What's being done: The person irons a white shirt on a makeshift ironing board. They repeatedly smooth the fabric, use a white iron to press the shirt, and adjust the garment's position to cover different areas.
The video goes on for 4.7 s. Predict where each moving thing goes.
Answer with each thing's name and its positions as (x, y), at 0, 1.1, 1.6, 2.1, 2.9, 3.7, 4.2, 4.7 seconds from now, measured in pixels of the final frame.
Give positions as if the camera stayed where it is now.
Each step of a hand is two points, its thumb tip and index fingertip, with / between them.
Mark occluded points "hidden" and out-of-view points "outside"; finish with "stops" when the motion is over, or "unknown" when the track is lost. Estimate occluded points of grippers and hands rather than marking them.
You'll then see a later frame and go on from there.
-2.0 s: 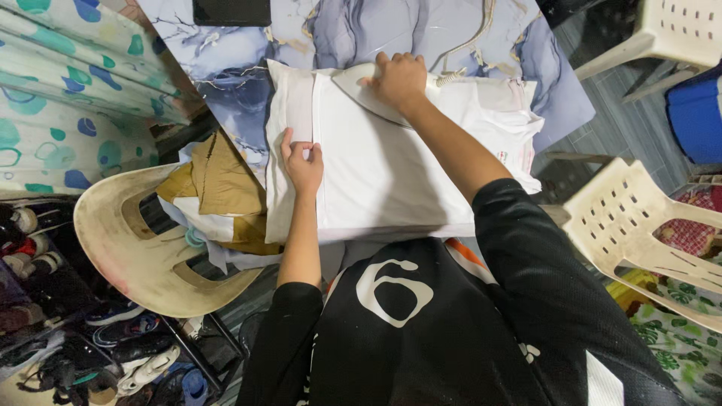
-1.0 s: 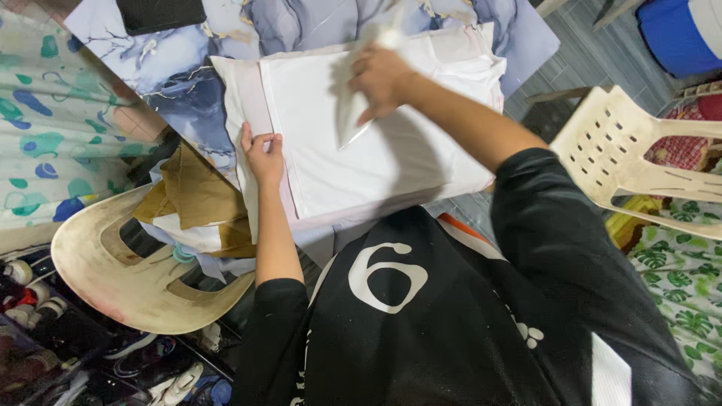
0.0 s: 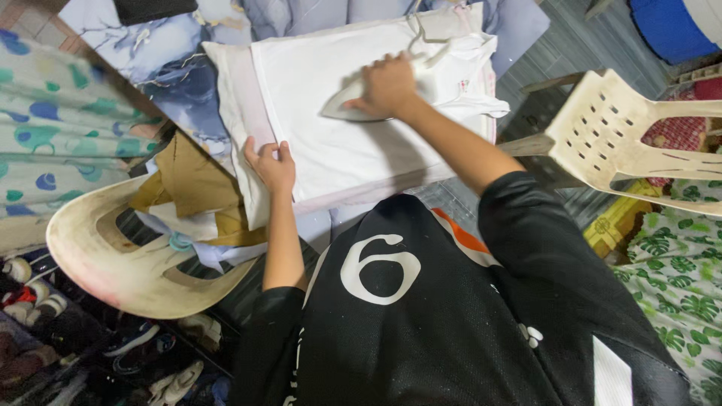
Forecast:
white clothes iron: (375, 94) (396, 116) (402, 124) (395, 143) (517, 96) (452, 45) (460, 41) (532, 53)
left hand: (284, 144)/(278, 149) (311, 194)/(302, 200) (312, 198)/(304, 201) (309, 201)/(304, 199) (304, 178)/(290, 170) (317, 124)/(296, 101) stops
right hand: (345, 109)/(372, 80) (371, 134)/(395, 105) (377, 143)/(392, 113) (378, 173)/(393, 143) (493, 93)/(526, 79) (421, 27)/(453, 21) (430, 22)/(462, 16) (510, 54)/(547, 35)

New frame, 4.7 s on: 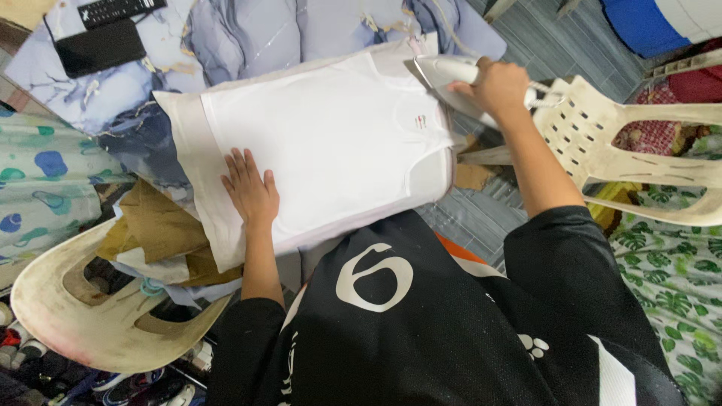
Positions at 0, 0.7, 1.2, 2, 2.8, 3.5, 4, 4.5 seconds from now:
white clothes iron: (468, 88) (432, 119) (449, 97) (340, 142) (344, 128) (347, 133) (346, 133) (348, 122)
left hand: (271, 171)/(246, 151) (271, 179)/(247, 158) (271, 177)/(248, 158) (263, 183)/(240, 163) (264, 191)/(244, 172) stops
right hand: (447, 90)/(480, 70) (417, 142)/(420, 109) (430, 105)/(456, 76) (343, 171)/(341, 151) (340, 155)/(346, 131) (342, 154)/(345, 131) (340, 155)/(344, 133) (334, 139)/(344, 116)

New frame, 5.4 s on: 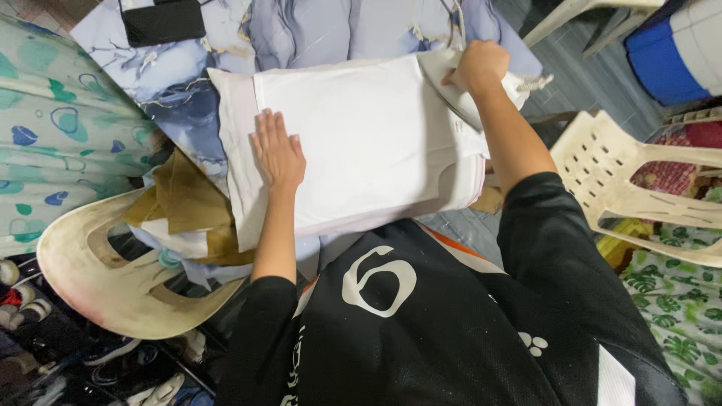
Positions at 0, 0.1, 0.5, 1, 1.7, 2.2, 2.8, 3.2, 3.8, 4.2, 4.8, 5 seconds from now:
white clothes iron: (465, 87) (452, 69) (345, 67) (306, 58) (427, 45) (381, 92) (327, 133) (326, 135) (334, 151) (384, 160) (456, 151) (441, 167)
left hand: (293, 137)/(274, 115) (296, 127)/(274, 103) (292, 132)/(268, 110) (291, 138)/(260, 120) (284, 141)/(256, 125) (303, 184)/(280, 173) (315, 214)/(304, 215) (311, 219)/(308, 218) (313, 221)/(304, 217) (309, 223)/(300, 221) (304, 210)/(291, 212) (301, 204)/(293, 210)
right hand: (439, 84)/(471, 61) (428, 76)/(454, 48) (345, 91)/(347, 61) (303, 77)/(306, 46) (409, 53)/(432, 21) (388, 132)/(384, 106) (335, 161)/(327, 138) (332, 164)/(326, 142) (343, 172)/(332, 152) (391, 183)/(386, 179) (457, 169)/(453, 162) (438, 191)/(433, 181)

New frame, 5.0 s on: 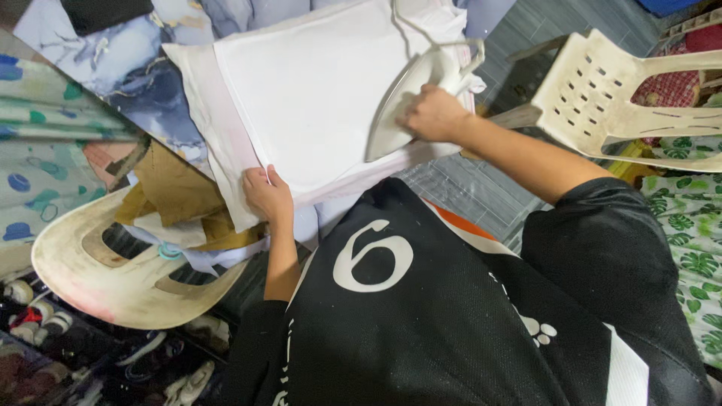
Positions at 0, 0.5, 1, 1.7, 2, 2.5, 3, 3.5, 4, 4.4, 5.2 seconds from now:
white clothes iron: (411, 105) (406, 117) (392, 128) (373, 136) (355, 132) (395, 104) (348, 133) (398, 71) (462, 25) (364, 10) outside
left hand: (271, 167)/(265, 175) (265, 169)/(259, 173) (264, 171)/(260, 173) (263, 170)/(259, 173) (263, 171)/(260, 172) (262, 173)/(259, 175) (260, 175)/(260, 173) (275, 175)/(263, 173) (247, 136)/(232, 144) (217, 27)/(206, 40) outside
right hand: (411, 131)/(404, 121) (396, 144)/(393, 130) (388, 151)/(385, 140) (368, 156)/(368, 147) (348, 154)/(346, 146) (385, 137)/(386, 111) (347, 162)/(347, 142) (380, 89)/(399, 62) (438, 17)/outside outside outside

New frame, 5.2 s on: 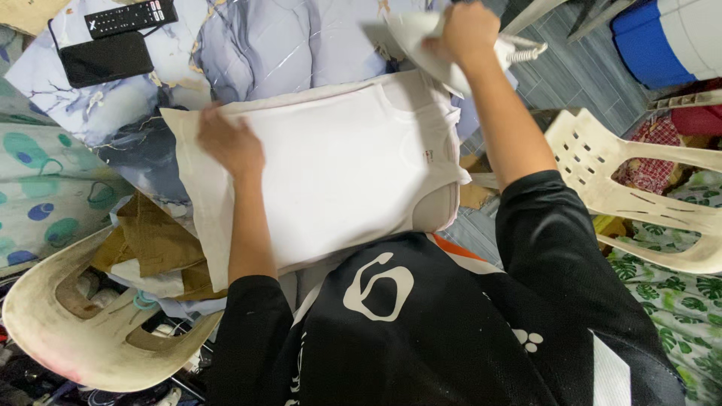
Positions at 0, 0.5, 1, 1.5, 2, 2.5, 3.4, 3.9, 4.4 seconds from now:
white clothes iron: (446, 47) (386, 14) (387, 41) stops
white sleeveless shirt: (341, 171) (341, 171) (335, 180) (333, 190) (322, 195) (331, 180) (337, 188) (337, 188) (329, 195)
left hand: (243, 121)/(215, 108) (290, 133)/(267, 110) (228, 135)/(213, 116) (208, 171)/(210, 165) (199, 173)/(199, 162) (253, 206)/(220, 197) (298, 208)/(274, 185) (269, 221)/(234, 212) (263, 251)/(241, 256)
right hand: (422, 49)/(453, 25) (394, 9)/outside (391, 60)/(412, 48) (386, 128)/(385, 119) (387, 122)/(386, 113) (460, 157)/(467, 160) (358, 180)/(363, 147) (414, 130)/(427, 110) (373, 124)/(382, 105)

